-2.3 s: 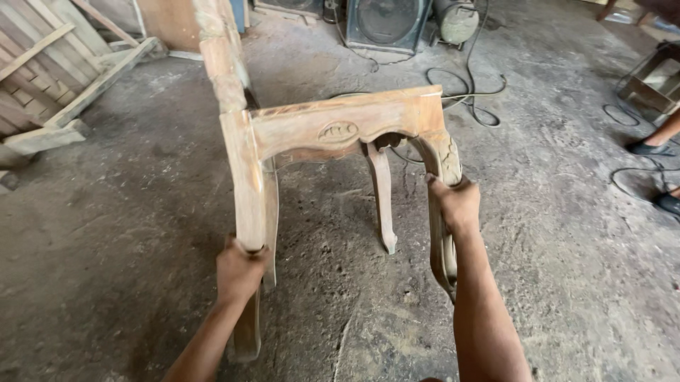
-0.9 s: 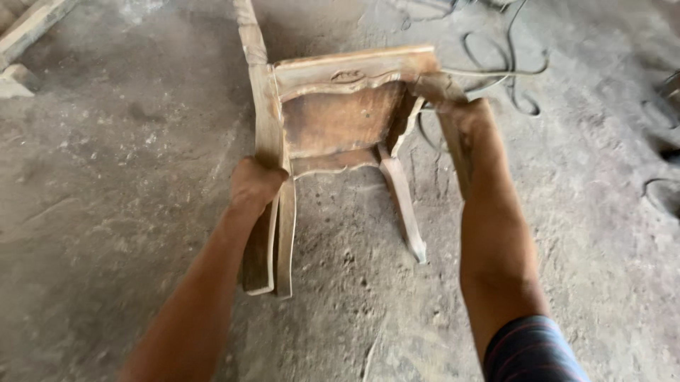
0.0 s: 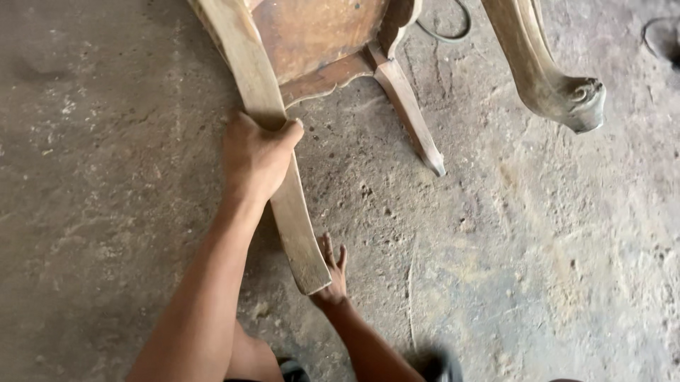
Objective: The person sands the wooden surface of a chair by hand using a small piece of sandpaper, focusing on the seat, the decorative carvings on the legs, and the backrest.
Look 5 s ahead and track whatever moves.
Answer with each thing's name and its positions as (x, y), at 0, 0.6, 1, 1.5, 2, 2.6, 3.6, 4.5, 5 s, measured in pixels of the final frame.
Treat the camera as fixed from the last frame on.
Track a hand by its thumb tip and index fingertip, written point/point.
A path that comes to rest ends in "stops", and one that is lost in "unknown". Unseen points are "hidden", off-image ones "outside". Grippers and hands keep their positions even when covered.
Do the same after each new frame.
carved wooden chair: (319, 27) outside outside outside outside outside (353, 16) (357, 10) outside
small piece of sandpaper: hidden (302, 152) (300, 143) (303, 129) (320, 165) (316, 191) (318, 157) (309, 155) (314, 171)
left hand: (295, 125)/(276, 132) (307, 139)/(271, 134) (313, 133)/(274, 127) (314, 137)/(276, 133) (316, 140)/(281, 137) (310, 137)/(276, 134) (310, 144)/(286, 142) (311, 145)/(279, 145) (312, 141)/(288, 143)
right hand: (298, 267)/(297, 239) (293, 179)/(291, 162) (295, 178)/(289, 152) (295, 164)/(289, 141) (301, 188)/(298, 164) (315, 211)/(300, 185) (309, 177)/(307, 155) (296, 175)/(298, 153) (299, 194)/(296, 169)

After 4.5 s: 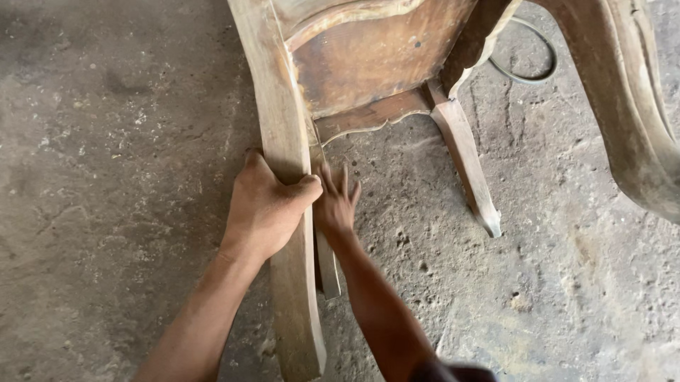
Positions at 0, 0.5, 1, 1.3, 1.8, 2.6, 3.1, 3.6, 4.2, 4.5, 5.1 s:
carved wooden chair: (377, 42) (375, 25) (384, 19) (376, 11) (415, 40) (489, 46) (489, 46) (443, 38) outside outside (396, 9)
small piece of sandpaper: (330, 178) (332, 197) (333, 216) (334, 227) (334, 303) (301, 260) (388, 293) (265, 174) (253, 124) outside (220, 12)
left hand: (311, 184)/(280, 176) (312, 180)/(289, 176) (315, 180)/(282, 172) (309, 177)/(286, 172) (328, 196)/(270, 143) (328, 246)/(314, 230) (401, 317)/(399, 296) (299, 183)/(286, 157) (297, 140)/(283, 114) (262, 38)/(256, 49) (269, 40)/(260, 3)
right hand: (313, 198)/(320, 174) (312, 218)/(314, 192) (310, 203)/(312, 183) (314, 225)/(314, 197) (344, 291)/(331, 288) (425, 307)/(412, 274) (533, 225)/(539, 200) (595, 150)/(631, 126) (610, 133)/(660, 121) (605, 128)/(654, 123) (626, 148)/(676, 140)

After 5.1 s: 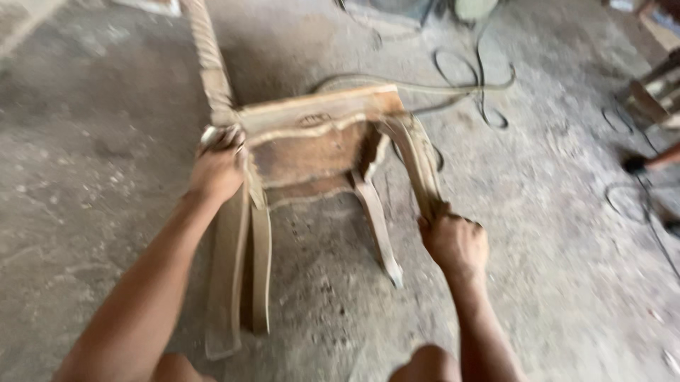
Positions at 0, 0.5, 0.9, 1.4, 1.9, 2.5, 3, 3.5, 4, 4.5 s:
carved wooden chair: (313, 138) (315, 114) (315, 114) (314, 101) (311, 131) (303, 162) (301, 153) (310, 141) (322, 150) (312, 148)
small piece of sandpaper: (218, 136) (301, 314) (365, 167) (410, 62) (421, 117) (382, 135) (376, 124) (389, 105) (230, 213) hidden
grey sandpaper scrap: hidden hidden hidden (255, 73) (255, 98) (240, 119) (238, 104) (248, 91) hidden hidden
left hand: (242, 150)/(240, 131) (292, 324)/(303, 330) (341, 197)/(342, 203) (282, 112)/(257, 86) (284, 129)/(259, 108) (250, 125)/(242, 138) (248, 109)/(245, 116) (251, 108)/(246, 114) (258, 145)/(265, 139) (233, 159)/(244, 113)
right hand: (423, 218)/(447, 215) (320, 314)/(302, 282) (404, 205)/(385, 201) (395, 77)/(399, 62) (400, 122)/(402, 109) (347, 143)/(353, 123) (342, 130)/(348, 112) (334, 133)/(342, 119) (205, 229)/(222, 203) (233, 203)/(246, 208)

